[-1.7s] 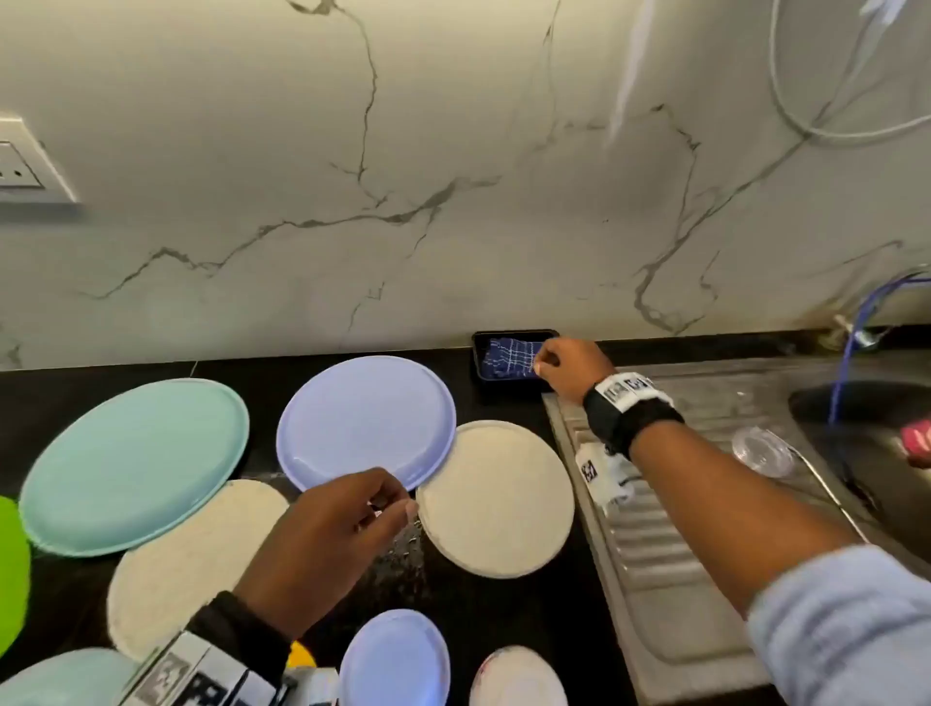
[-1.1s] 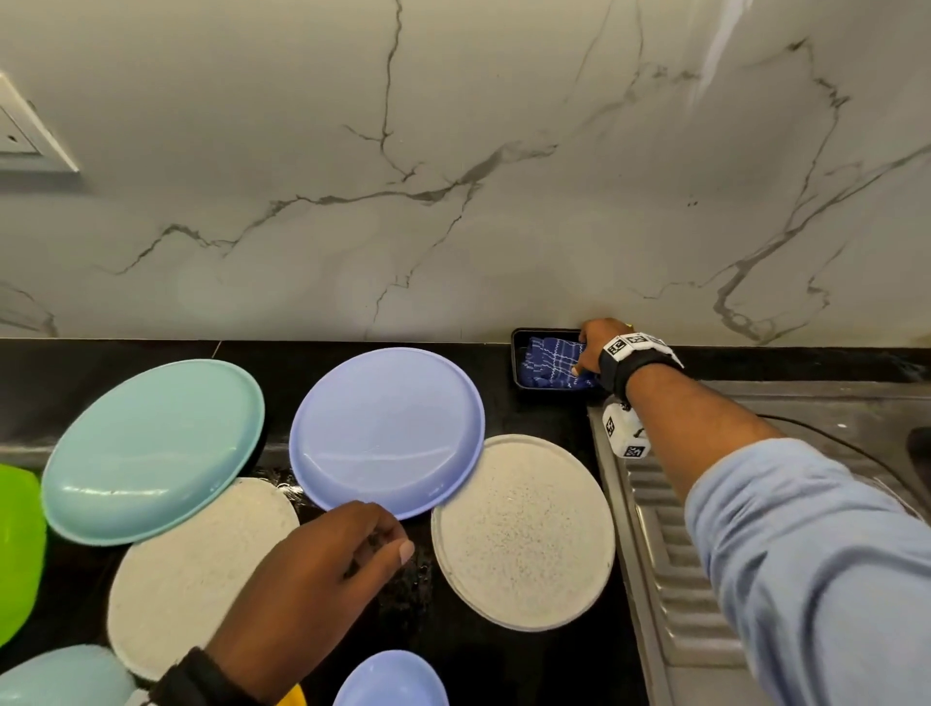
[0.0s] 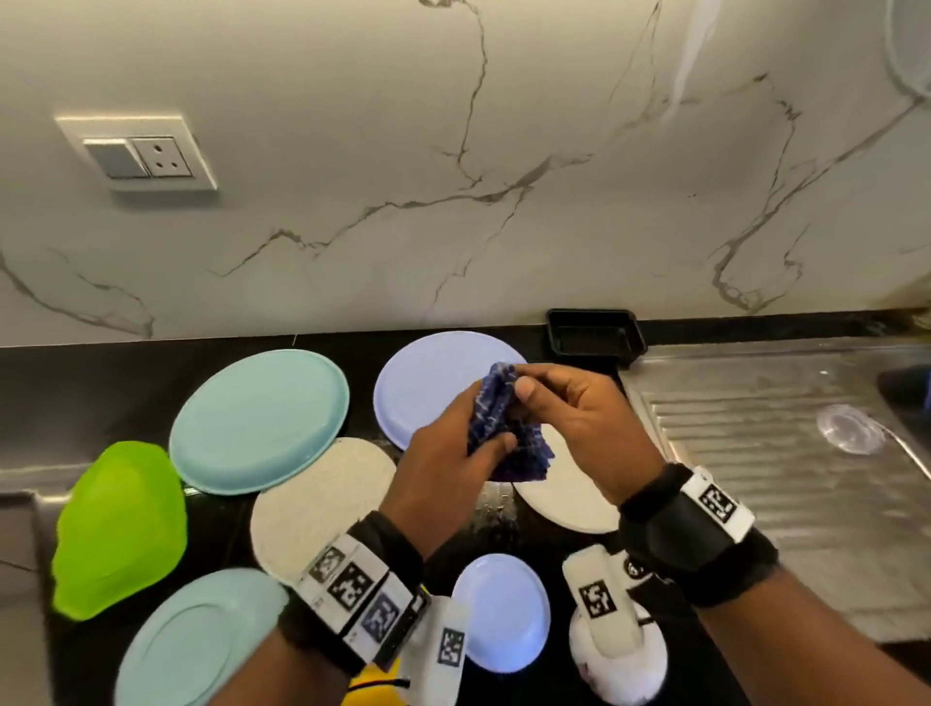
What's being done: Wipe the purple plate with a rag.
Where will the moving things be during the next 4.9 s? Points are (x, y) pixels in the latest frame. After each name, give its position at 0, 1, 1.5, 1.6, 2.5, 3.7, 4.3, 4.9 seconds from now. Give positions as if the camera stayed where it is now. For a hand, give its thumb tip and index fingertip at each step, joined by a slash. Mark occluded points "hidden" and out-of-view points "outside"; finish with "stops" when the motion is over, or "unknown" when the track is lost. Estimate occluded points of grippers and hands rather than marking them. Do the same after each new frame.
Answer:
blue checked rag: (506, 426) (507, 475) (506, 449) (497, 449) (611, 468) (505, 345) (407, 344) (396, 354)
large purple plate: (444, 386) (444, 386) (444, 386) (444, 386) (456, 393) (408, 414) (385, 439) (385, 435)
left hand: (508, 434)/(502, 375) (511, 425)/(518, 425) (460, 366)/(508, 389) (466, 375)/(507, 395) (422, 416)/(405, 438) (347, 441)/(326, 381) (323, 457)/(314, 404) (322, 448)/(306, 387)
right hand: (518, 387)/(502, 373) (622, 419)/(582, 425) (556, 396)/(488, 396) (538, 420)/(486, 404) (626, 435)/(606, 419) (483, 336)/(492, 295) (388, 357)/(345, 284) (379, 361)/(329, 290)

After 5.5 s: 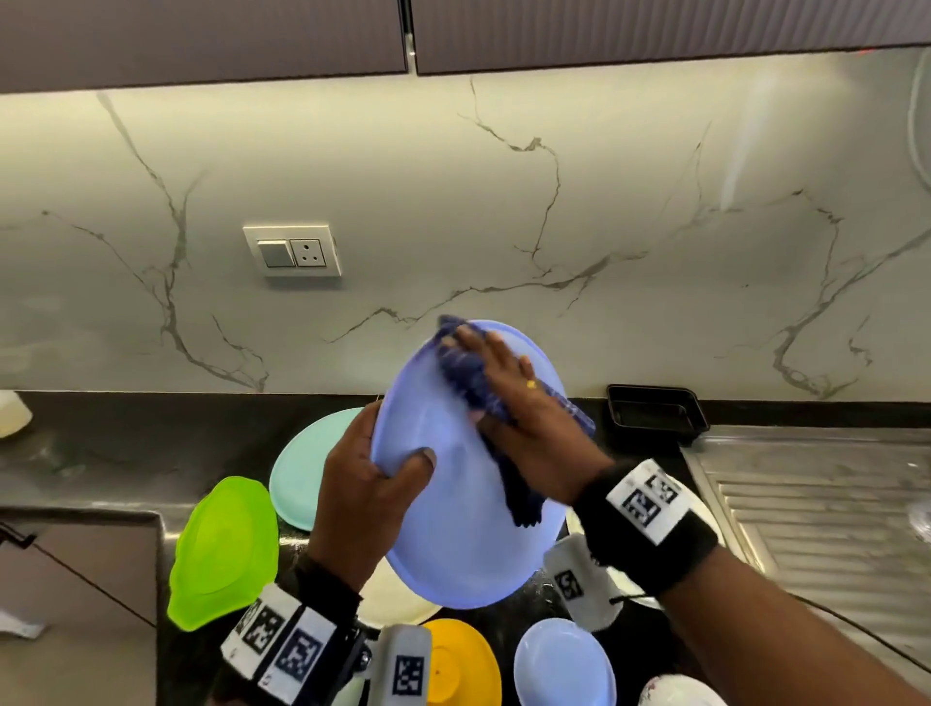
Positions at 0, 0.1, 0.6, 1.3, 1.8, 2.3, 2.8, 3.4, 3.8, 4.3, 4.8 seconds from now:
blue checked rag: (492, 400) (527, 400) (491, 412) (433, 403) (490, 410) (467, 394) (445, 424) (430, 440) (511, 403) (496, 405) (481, 380)
large purple plate: (470, 464) (464, 460) (449, 446) (448, 447) (446, 456) (451, 444) (426, 433) (414, 416) (411, 436) (426, 458) (454, 456)
left hand: (422, 460)/(415, 410) (424, 461)/(411, 410) (341, 418)/(403, 393) (322, 405)/(397, 378) (349, 417)/(386, 433) (345, 418)/(375, 405) (318, 408)/(357, 415) (303, 400)/(339, 391) (287, 413)/(324, 405) (320, 419)/(335, 461) (361, 412)/(368, 449)
right hand: (475, 408)/(456, 341) (503, 368)/(497, 326) (474, 394)/(470, 326) (434, 408)/(385, 352) (457, 350)/(432, 314) (394, 427)/(360, 362) (371, 473)/(353, 395) (366, 501)/(342, 423) (481, 379)/(493, 324) (470, 353)/(455, 323) (461, 374)/(443, 319)

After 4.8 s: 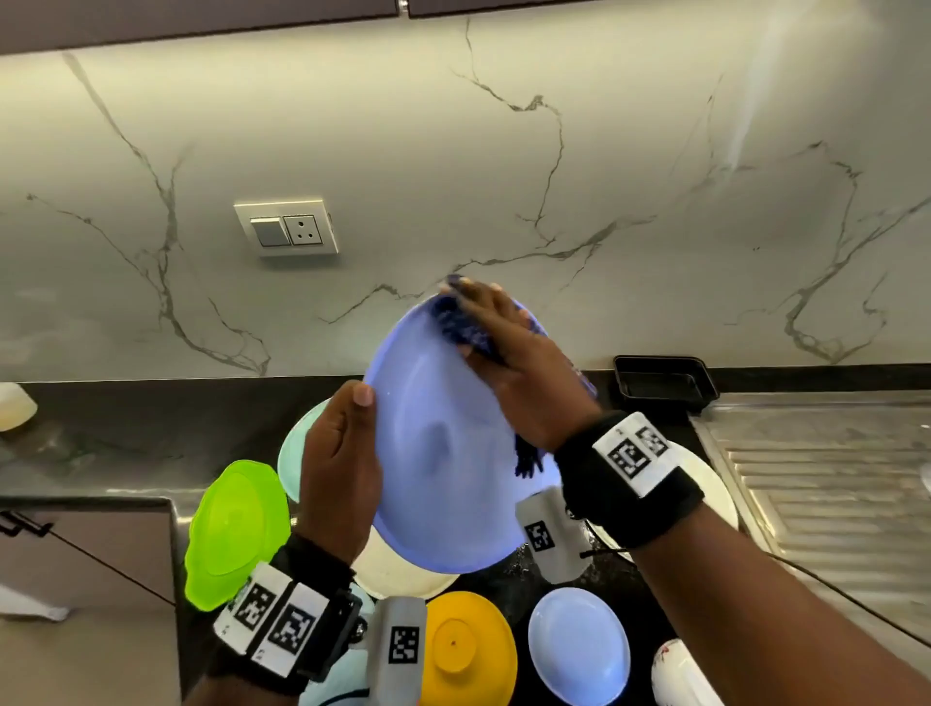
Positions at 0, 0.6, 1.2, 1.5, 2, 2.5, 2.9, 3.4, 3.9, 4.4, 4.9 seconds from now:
blue checked rag: (487, 352) (496, 369) (461, 445) (451, 448) (460, 460) (434, 432) (478, 371) (490, 369) (501, 370) (521, 387) (470, 438)
large purple plate: (463, 431) (452, 424) (454, 398) (442, 395) (415, 391) (422, 401) (418, 404) (422, 417) (408, 415) (397, 413) (381, 409)
left hand: (365, 389)/(374, 427) (334, 382)/(378, 387) (337, 363)/(362, 382) (344, 379)/(363, 391) (287, 372)/(317, 381) (300, 382)/(334, 395) (302, 376)/(319, 412) (315, 391)/(337, 428) (342, 396)/(327, 409) (301, 390)/(302, 375) (287, 394)/(288, 390)
right hand: (467, 347)/(446, 290) (464, 376)/(449, 304) (439, 520)/(371, 483) (434, 507)/(372, 456) (448, 511)/(386, 462) (395, 492)/(352, 421) (433, 380)/(427, 311) (462, 347)/(465, 285) (469, 331)/(470, 277) (500, 369)/(503, 315) (450, 484)/(417, 423)

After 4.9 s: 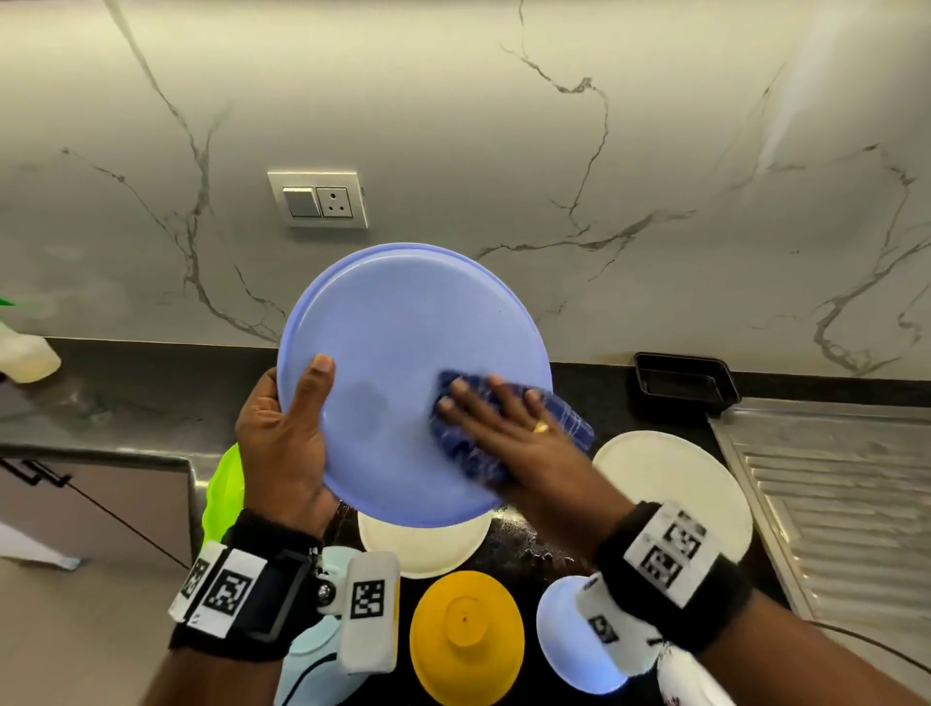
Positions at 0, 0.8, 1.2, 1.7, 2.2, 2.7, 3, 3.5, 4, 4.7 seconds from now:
blue checked rag: (502, 419) (520, 446) (487, 459) (536, 465) (514, 385) (514, 452) (469, 401) (472, 469) (417, 442) (540, 467)
large purple plate: (415, 384) (410, 406) (412, 392) (422, 427) (464, 471) (442, 454) (456, 475) (450, 473) (439, 465) (409, 380)
left hand: (325, 361)/(324, 358) (319, 387)/(330, 381) (322, 384)/(334, 380) (332, 397)/(348, 399) (372, 421)/(385, 426) (367, 409)/(377, 415) (367, 409)/(392, 431) (331, 416)/(374, 417) (299, 409)/(380, 414) (282, 403)/(332, 385)
right hand: (479, 463)/(451, 400) (516, 453)/(492, 394) (474, 509)/(431, 450) (527, 479)/(495, 431) (501, 389)/(473, 350) (509, 490)/(463, 446) (447, 413)/(413, 375) (452, 510)/(399, 466) (393, 509)/(336, 466) (587, 489)/(504, 447)

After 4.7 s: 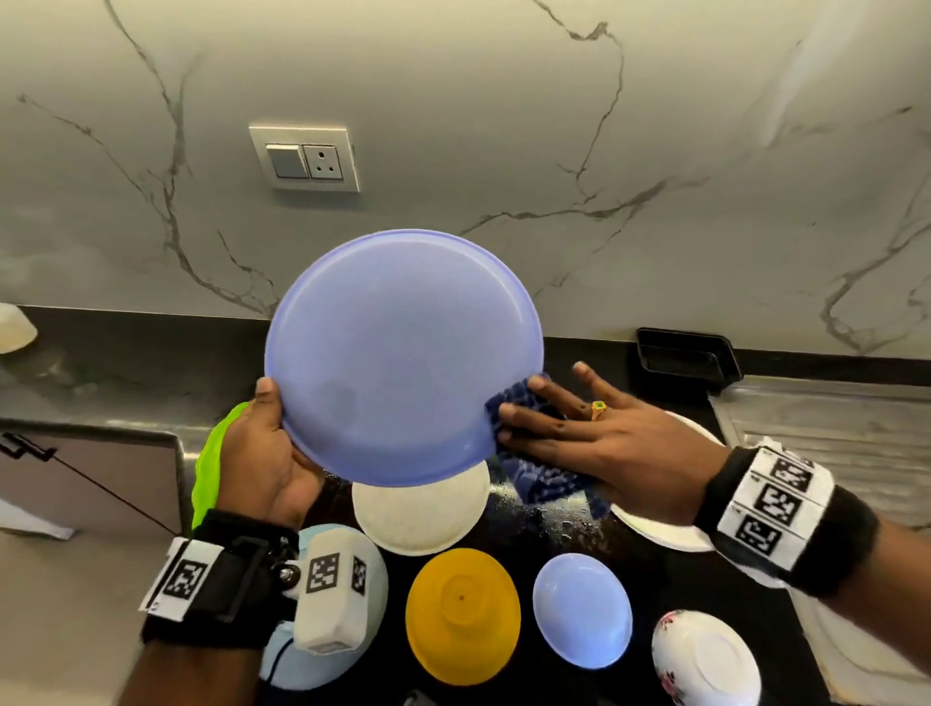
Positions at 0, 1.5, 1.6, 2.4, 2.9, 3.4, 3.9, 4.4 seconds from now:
blue checked rag: (543, 448) (625, 452) (619, 455) (496, 421) (442, 455) (446, 390) (446, 448) (502, 377)
large purple plate: (404, 357) (464, 431) (461, 456) (441, 469) (456, 468) (449, 448) (439, 421) (433, 419)
left hand: (269, 380)/(322, 362) (259, 363)/(363, 380) (300, 388)/(396, 423) (344, 420)/(365, 401) (326, 408)/(384, 388) (343, 384)/(378, 367) (333, 374)/(352, 353) (317, 385)/(343, 364)
right hand: (591, 472)/(505, 429) (581, 426)/(548, 408) (577, 429)/(551, 411) (466, 410)/(473, 403) (400, 514)/(372, 444) (422, 417)/(413, 347) (432, 519)/(362, 454) (510, 407)/(486, 348)

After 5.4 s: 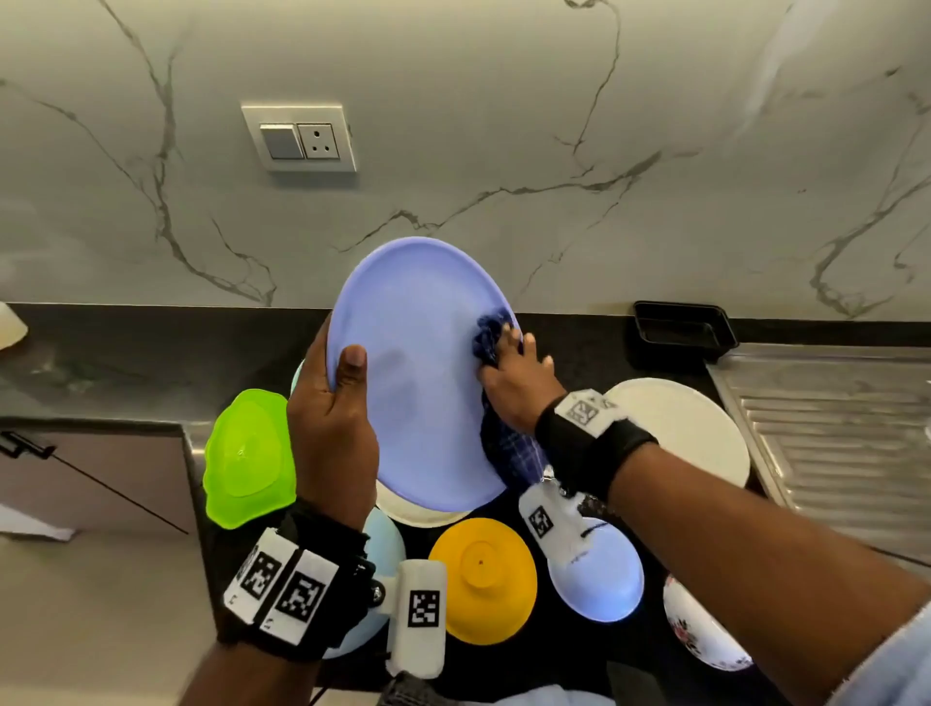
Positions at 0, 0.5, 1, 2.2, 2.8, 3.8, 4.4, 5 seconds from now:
blue checked rag: (505, 403) (464, 339) (515, 357) (473, 348) (438, 391) (545, 434) (560, 369) (575, 344)
large purple plate: (428, 374) (455, 382) (466, 389) (471, 409) (452, 392) (441, 350) (461, 367) (490, 373)
left hand: (351, 341)/(335, 313) (361, 331)/(372, 315) (377, 340)/(384, 318) (381, 342)/(403, 330) (305, 344)/(361, 330) (316, 329)/(332, 317) (342, 339)/(349, 318) (390, 340)/(390, 312)
right hand: (485, 369)/(504, 330) (414, 363)/(415, 287) (456, 350)/(471, 284) (423, 344)/(428, 295) (406, 457)/(356, 394) (551, 489)/(489, 449) (585, 389)/(550, 338) (529, 322)/(557, 279)

